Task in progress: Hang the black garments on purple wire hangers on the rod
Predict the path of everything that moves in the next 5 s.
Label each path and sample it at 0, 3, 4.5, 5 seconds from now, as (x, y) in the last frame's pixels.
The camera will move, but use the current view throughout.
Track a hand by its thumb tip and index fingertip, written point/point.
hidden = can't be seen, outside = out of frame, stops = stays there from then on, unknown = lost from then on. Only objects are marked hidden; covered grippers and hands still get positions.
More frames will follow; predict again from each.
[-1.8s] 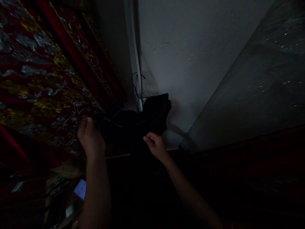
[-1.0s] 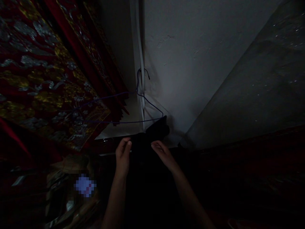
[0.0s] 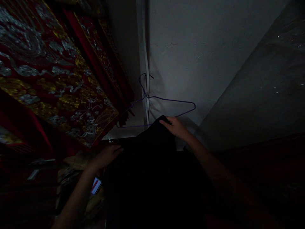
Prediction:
black garment: (148, 172) (147, 161) (150, 151) (148, 150)
purple wire hanger: (150, 109) (163, 102) (149, 107) (149, 107)
right hand: (160, 121)/(161, 125) (175, 124)/(182, 105) (152, 155)/(151, 160) (154, 116)/(153, 121)

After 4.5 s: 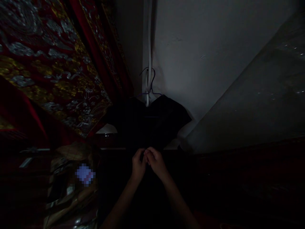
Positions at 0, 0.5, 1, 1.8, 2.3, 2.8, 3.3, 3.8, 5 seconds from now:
black garment: (145, 146) (143, 145) (149, 147) (149, 155) (146, 175) (144, 169) (145, 171) (144, 172) (153, 157)
left hand: (146, 153)/(147, 151) (148, 148)/(150, 148) (152, 114)/(154, 115) (130, 134)/(130, 136) (144, 139)/(146, 137) (127, 150)/(129, 150) (117, 131)/(115, 134) (128, 115)/(127, 115) (122, 104)/(122, 105)
right hand: (147, 150)/(146, 155) (153, 111)/(152, 116) (154, 116)/(152, 121) (159, 144)/(157, 148) (145, 143)/(144, 144) (157, 116)/(152, 113) (166, 120)/(168, 124) (162, 129)/(159, 129) (193, 110)/(183, 111)

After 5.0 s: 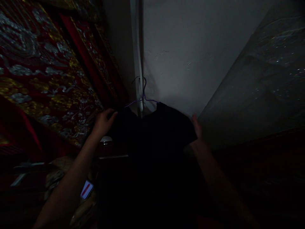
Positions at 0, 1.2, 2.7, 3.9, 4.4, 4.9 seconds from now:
black garment: (150, 162) (127, 178) (143, 150) (140, 149) (141, 151) (136, 150)
purple wire hanger: (144, 107) (110, 137) (137, 106) stops
left hand: (117, 112)/(117, 112) (112, 138)/(108, 145) (142, 158)/(141, 154) (148, 156)/(146, 155) (141, 119)/(142, 121) (97, 140)/(98, 144)
right hand: (184, 114)/(175, 115) (153, 138)/(149, 132) (143, 154)/(146, 161) (145, 114)/(144, 119) (144, 121)/(146, 126) (140, 153)/(141, 158)

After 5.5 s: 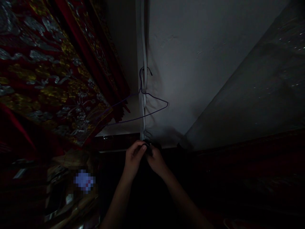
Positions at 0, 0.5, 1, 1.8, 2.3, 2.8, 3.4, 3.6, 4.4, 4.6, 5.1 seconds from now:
black garment: (145, 181) (151, 182) (145, 172) (144, 170) (154, 161) (150, 159) (135, 171) (136, 173) (143, 162) (143, 149) (141, 150)
purple wire hanger: (140, 105) (140, 105) (140, 105) (148, 108) (146, 103) (143, 101) (117, 126) (116, 147) (157, 108) (155, 91) (151, 102)
left hand: (145, 146)/(146, 147) (145, 165)/(147, 166) (122, 157)/(119, 149) (117, 112)/(121, 107) (117, 104)/(119, 105) (121, 110)/(120, 107) (121, 111)/(123, 111) (133, 118)/(136, 120) unknown
right hand: (141, 152)/(141, 149) (152, 142)/(145, 144) (158, 117)/(157, 119) (168, 119)/(164, 111) (187, 102)/(183, 107) unknown

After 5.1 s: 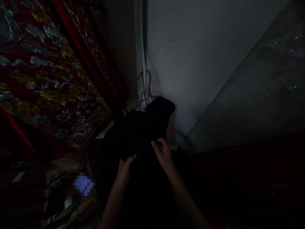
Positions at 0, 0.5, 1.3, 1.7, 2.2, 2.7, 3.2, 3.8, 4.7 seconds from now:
black garment: (141, 153) (143, 152) (145, 149) (145, 149) (147, 149) (148, 152) (151, 156) (140, 149) (153, 182)
left hand: (134, 153)/(129, 148) (138, 161)/(127, 152) (143, 157)/(145, 156) (144, 155)/(146, 153) (148, 155)/(148, 153) (148, 154)/(147, 155) (147, 124)/(150, 121) (110, 133)/(112, 139) (145, 161)/(148, 158)
right hand: (155, 142)/(157, 142) (149, 155)/(152, 165) (148, 138)/(148, 142) (148, 136)/(148, 142) (148, 151)/(148, 158) (151, 122)/(148, 129) (153, 123)/(150, 130) (147, 147)/(146, 154) (153, 131)/(148, 126)

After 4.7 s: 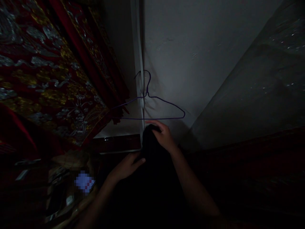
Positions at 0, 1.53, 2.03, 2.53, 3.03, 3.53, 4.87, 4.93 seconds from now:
black garment: (150, 178) (155, 165) (156, 163) (163, 155) (129, 178) (135, 168) (145, 147) (145, 147)
purple wire hanger: (147, 107) (146, 106) (146, 105) (171, 91) (114, 147) (117, 124) (141, 102) (141, 102)
left hand: (143, 158)/(147, 155) (116, 109)/(118, 104) (112, 116)/(114, 114) (132, 117)/(134, 110) (121, 155)/(127, 153) (107, 121)/(102, 113) (143, 156)/(138, 148) (144, 157)/(143, 154)
right hand: (151, 129)/(145, 124) (188, 115)/(190, 121) (200, 110)/(187, 115) (215, 122)/(214, 118) (159, 156)/(154, 143) (170, 112)/(167, 120) (142, 154)/(147, 155) (143, 154)/(148, 157)

